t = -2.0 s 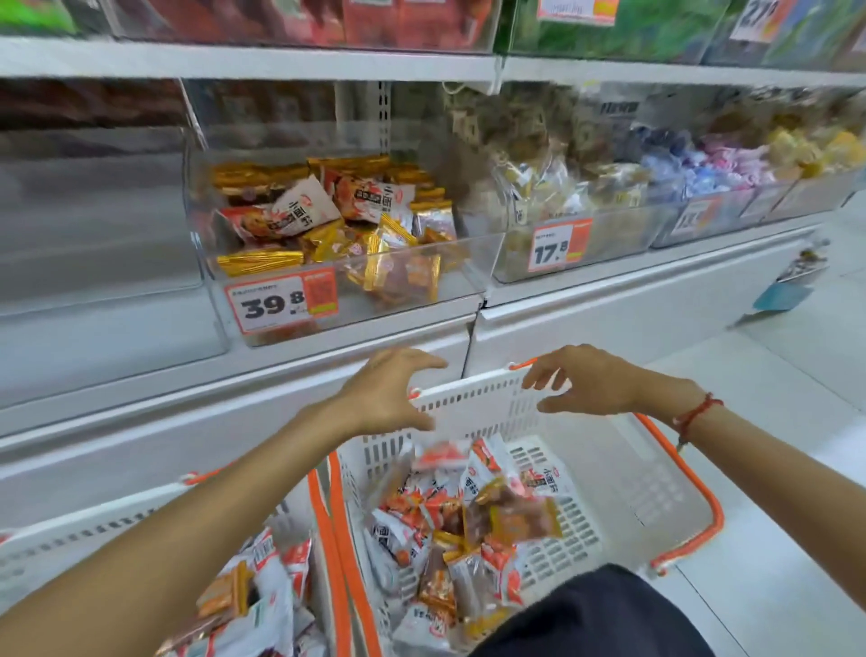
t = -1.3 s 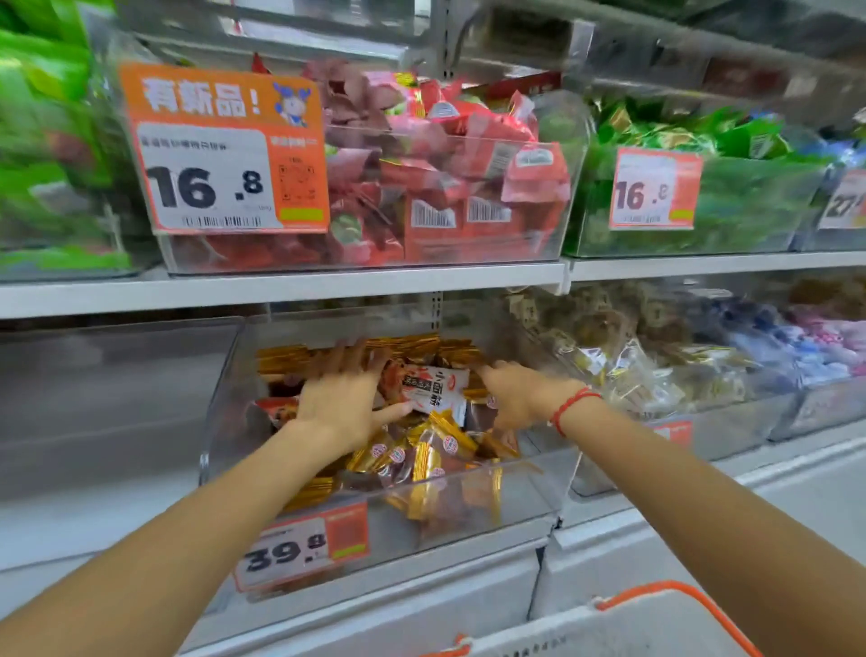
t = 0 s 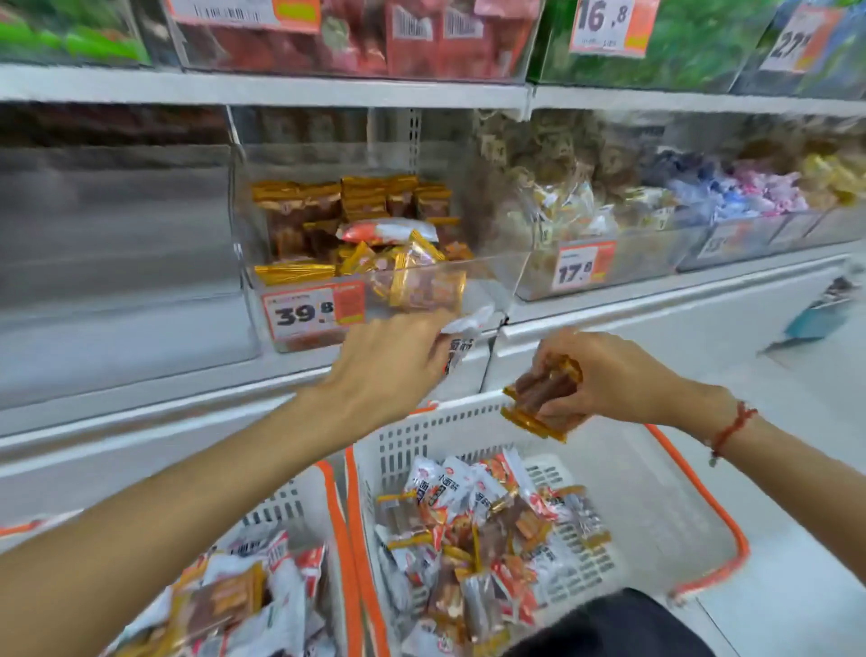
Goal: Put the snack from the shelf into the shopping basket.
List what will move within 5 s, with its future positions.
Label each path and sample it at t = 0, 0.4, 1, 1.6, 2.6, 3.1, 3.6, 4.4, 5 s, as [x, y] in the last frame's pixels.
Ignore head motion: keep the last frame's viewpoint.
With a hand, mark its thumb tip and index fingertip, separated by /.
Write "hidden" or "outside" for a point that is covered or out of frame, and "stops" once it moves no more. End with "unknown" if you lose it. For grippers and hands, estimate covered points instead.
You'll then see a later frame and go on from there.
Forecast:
white and red snack packet: [388, 232] [388, 232] [384, 235] [397, 187] hidden hidden hidden hidden hidden
handful of brown and gold snack packets: [419, 260] [419, 260] [410, 267] [449, 203] hidden hidden hidden hidden hidden
stack of brown and gold snack packets: [287, 217] [287, 217] [287, 217] [287, 217] [287, 217] [278, 207] [283, 232] [429, 296] hidden
left hand: [447, 334]/[458, 316] [384, 259]/[395, 249] [374, 239]/[387, 218] [373, 188]/[381, 171] [287, 246]/[265, 207] [282, 245]/[243, 183] [282, 245]/[241, 179] [276, 257]/[228, 204] [334, 212]/[350, 194]
right hand: [541, 416]/[532, 375] [488, 283]/[478, 277] [411, 285]/[391, 243] [444, 226]/[438, 187] [436, 265]/[417, 250] [277, 231]/[269, 163] [279, 252]/[263, 201] [418, 336]/[393, 266] [431, 244]/[414, 239]

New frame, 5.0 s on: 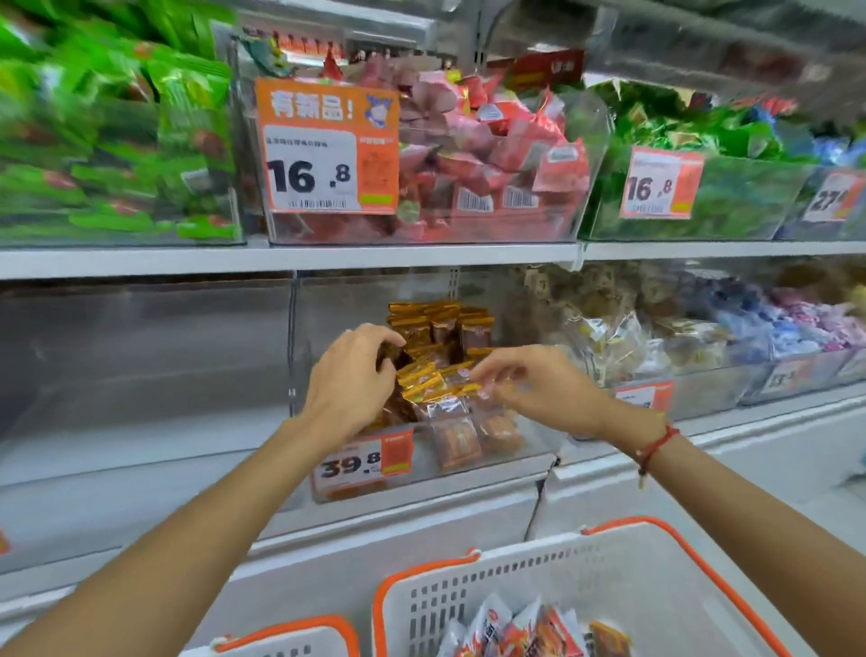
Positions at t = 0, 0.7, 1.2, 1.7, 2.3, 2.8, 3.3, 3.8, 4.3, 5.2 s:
handful of brown and gold snack packets: [411, 332] [404, 345] [425, 329] [523, 605] hidden hidden hidden hidden hidden hidden
handful of brown and gold snack packets: [475, 331] [452, 330] [508, 347] [622, 646] hidden hidden hidden hidden hidden hidden
handful of brown and gold snack packets: hidden hidden hidden [415, 358] [415, 358] [416, 362] [443, 339] outside hidden hidden
stack of brown and gold snack packets: [447, 420] [447, 420] [447, 420] [447, 420] [447, 420] [447, 420] [447, 420] [447, 420] [447, 413] [456, 366]
stack of brown and gold snack packets: [497, 420] [497, 420] [497, 420] [497, 420] [497, 420] [497, 420] [497, 420] [497, 420] [496, 411] [564, 356]
left hand: [388, 355]/[404, 337] [386, 368]/[382, 337] [414, 333]/[429, 273] [506, 611]/[534, 558] [358, 409]/[309, 336] [362, 415]/[318, 347] [362, 410]/[314, 351] [358, 398]/[313, 340] [456, 407]/[431, 355] [487, 380]/[465, 319]
right hand: [485, 391]/[467, 385] [451, 354]/[440, 315] [517, 373]/[498, 324] outside/[575, 565] [436, 359]/[426, 346] [441, 386]/[449, 370] [423, 363]/[438, 318] [513, 596]/[488, 531] [483, 418]/[465, 363] [551, 361]/[567, 317]

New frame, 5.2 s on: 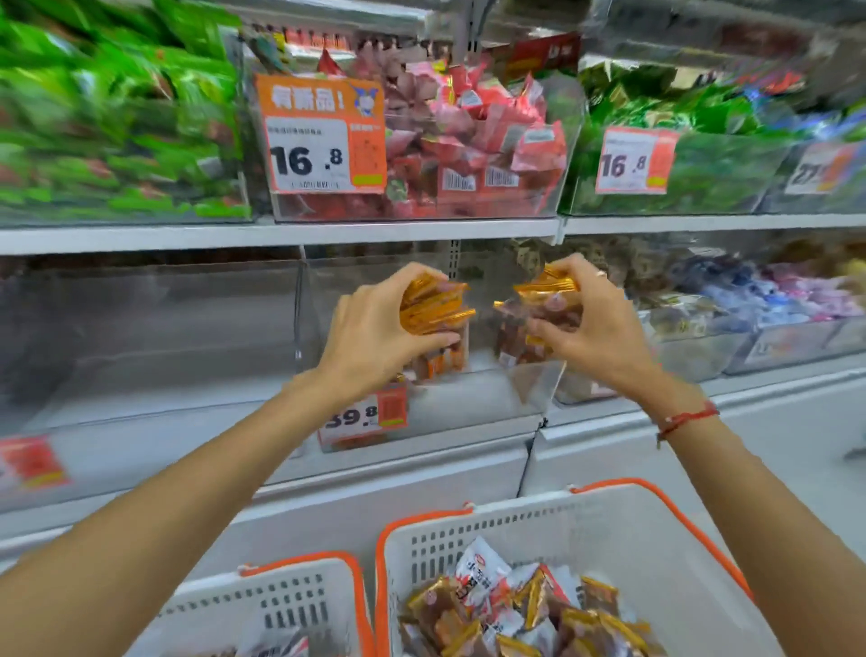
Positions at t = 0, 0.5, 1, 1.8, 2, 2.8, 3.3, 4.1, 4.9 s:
stack of brown and gold snack packets: [436, 322] [496, 554] hidden hidden hidden hidden hidden hidden hidden
stack of brown and gold snack packets: [539, 318] [565, 567] hidden hidden hidden hidden hidden hidden hidden
stack of brown and gold snack packets: [349, 375] [349, 375] [349, 375] [346, 361] [356, 354] [507, 581] hidden hidden hidden
handful of brown and gold snack packets: [524, 341] [524, 341] [524, 341] [524, 341] [524, 341] [524, 341] [524, 341] [512, 337] [508, 316]
left hand: [464, 336]/[446, 284] [514, 575]/[512, 511] [329, 382]/[283, 300] [339, 402]/[288, 305] [342, 399]/[289, 307] [352, 402]/[292, 325] [422, 316]/[428, 293] [504, 337]/[499, 332] [543, 324]/[494, 317]
right hand: [526, 322]/[539, 282] [565, 572]/[556, 514] [430, 359]/[414, 350] [337, 393]/[332, 337] [346, 391]/[348, 332] [517, 620]/[477, 529] [573, 328]/[573, 305] [554, 335]/[559, 316] [552, 339]/[564, 323]

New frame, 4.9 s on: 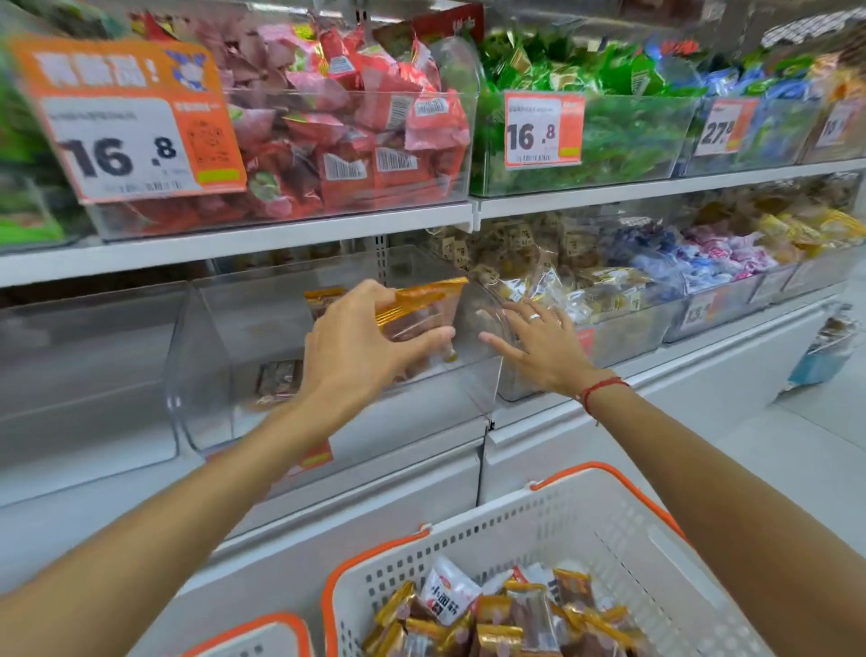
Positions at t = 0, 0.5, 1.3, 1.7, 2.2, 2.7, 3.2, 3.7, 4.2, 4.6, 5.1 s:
handful of brown and gold snack packets: [419, 322] outside hidden hidden hidden hidden hidden hidden hidden hidden hidden
handful of brown and gold snack packets: [373, 366] [373, 366] [382, 359] [329, 359] [261, 368] [319, 322] outside hidden hidden hidden hidden
brown and gold snack packet: [322, 302] [322, 302] [322, 302] [322, 302] [322, 302] [322, 302] [322, 302] [325, 314] [319, 335] [303, 403] [359, 359]
brown and gold snack packet: [279, 382] [279, 382] [279, 382] [279, 382] [246, 363] [304, 418] [304, 418] [304, 418] [304, 418] [295, 423] [315, 416]
left hand: [460, 327]/[407, 324] [445, 516]/[441, 469] [222, 374]/[164, 314] [217, 374]/[170, 318] [222, 373]/[166, 313] [222, 377]/[173, 326] [224, 383]/[179, 337] [223, 380]/[171, 323] [223, 379]/[168, 323] [229, 377]/[172, 327] [206, 380]/[174, 342]
right hand: [484, 335]/[498, 314] [532, 525]/[522, 522] [348, 373]/[361, 357] [292, 370]/[310, 342] [243, 374]/[258, 351] [339, 366]/[311, 307] [425, 629]/[371, 529] [320, 320]/[313, 275] [306, 327]/[325, 328] [300, 428]/[309, 416] [350, 406]/[322, 355]

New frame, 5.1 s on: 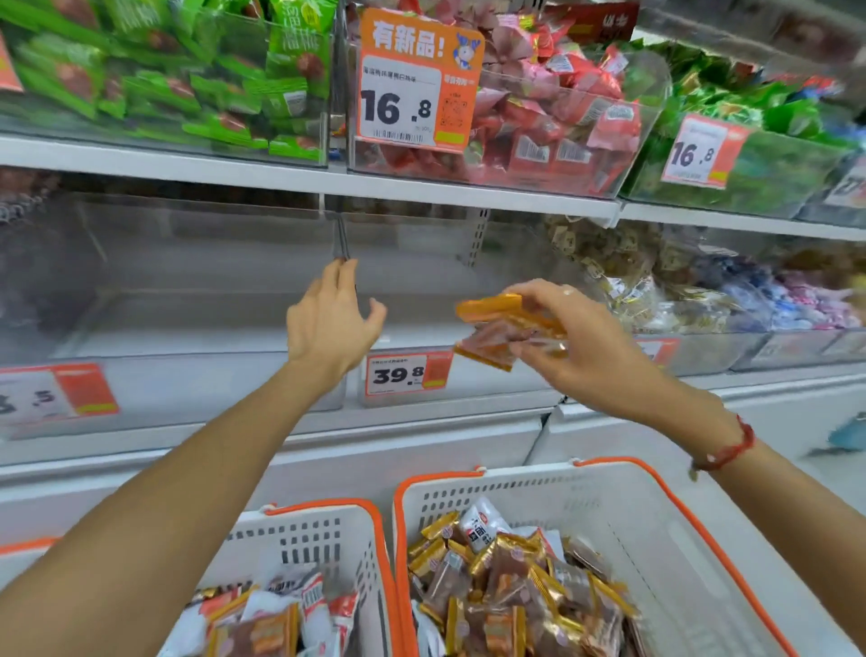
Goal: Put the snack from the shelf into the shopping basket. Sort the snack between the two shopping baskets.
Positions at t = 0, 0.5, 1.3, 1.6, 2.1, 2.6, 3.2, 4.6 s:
handful of brown and gold snack packets: hidden outside outside outside outside outside outside [474, 538]
handful of brown and gold snack packets: [253, 635] [253, 635] [253, 635] [253, 635] outside outside [106, 637] [602, 558]
left hand: [371, 299]/[347, 263] [259, 543]/[271, 519] outside/[219, 635] outside outside outside outside/[100, 656] [490, 531]/[459, 515]
right hand: [511, 345]/[499, 300] [409, 572]/[415, 535] outside outside outside [194, 638]/[226, 640] [128, 643]/[149, 625] [594, 554]/[574, 499]

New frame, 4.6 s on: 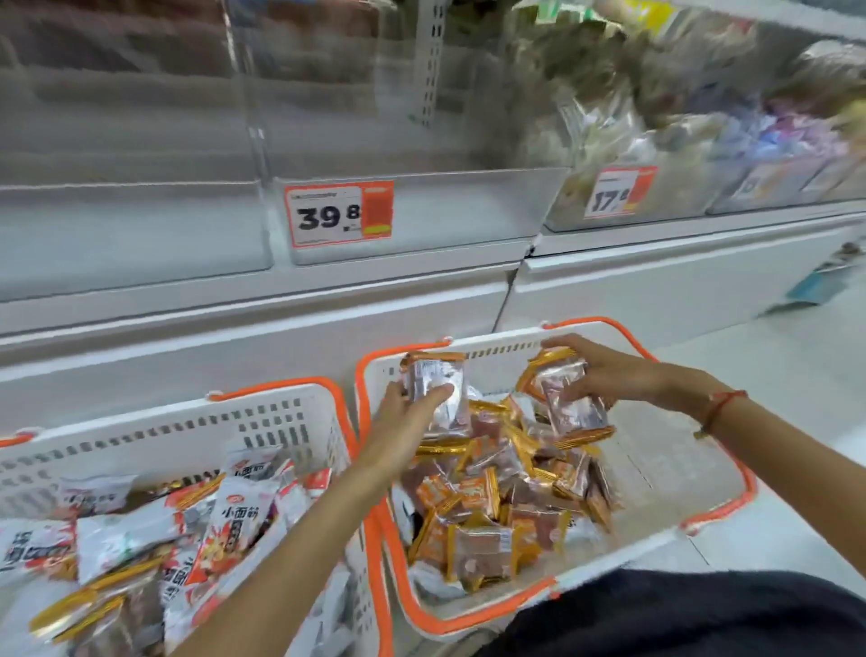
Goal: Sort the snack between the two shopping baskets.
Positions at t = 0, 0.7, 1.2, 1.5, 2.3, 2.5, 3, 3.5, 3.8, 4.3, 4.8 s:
white and red snack packet: hidden [458, 394] [458, 394] [458, 394] [399, 395] [342, 397] [258, 457] [221, 516] stops
white and red snack packet: hidden hidden [498, 414] [499, 431] [450, 415] [477, 420] [375, 414] [190, 589] stops
left hand: [450, 380]/[421, 375] [401, 416]/[398, 378] [372, 416]/[359, 387] [371, 419]/[360, 388] [413, 408]/[397, 393] [360, 401]/[349, 395] [234, 486]/[223, 467] [321, 423]/[306, 388] [380, 428]/[358, 390] stops
right hand: [560, 395]/[540, 349] [529, 423]/[518, 397] [503, 474]/[494, 455] [476, 399]/[483, 398] [443, 415]/[464, 408] [489, 426]/[497, 420] [370, 420]/[354, 395] [400, 416]/[383, 406] [392, 466]/[386, 429] [504, 499]/[509, 484] [462, 443]/[442, 405]

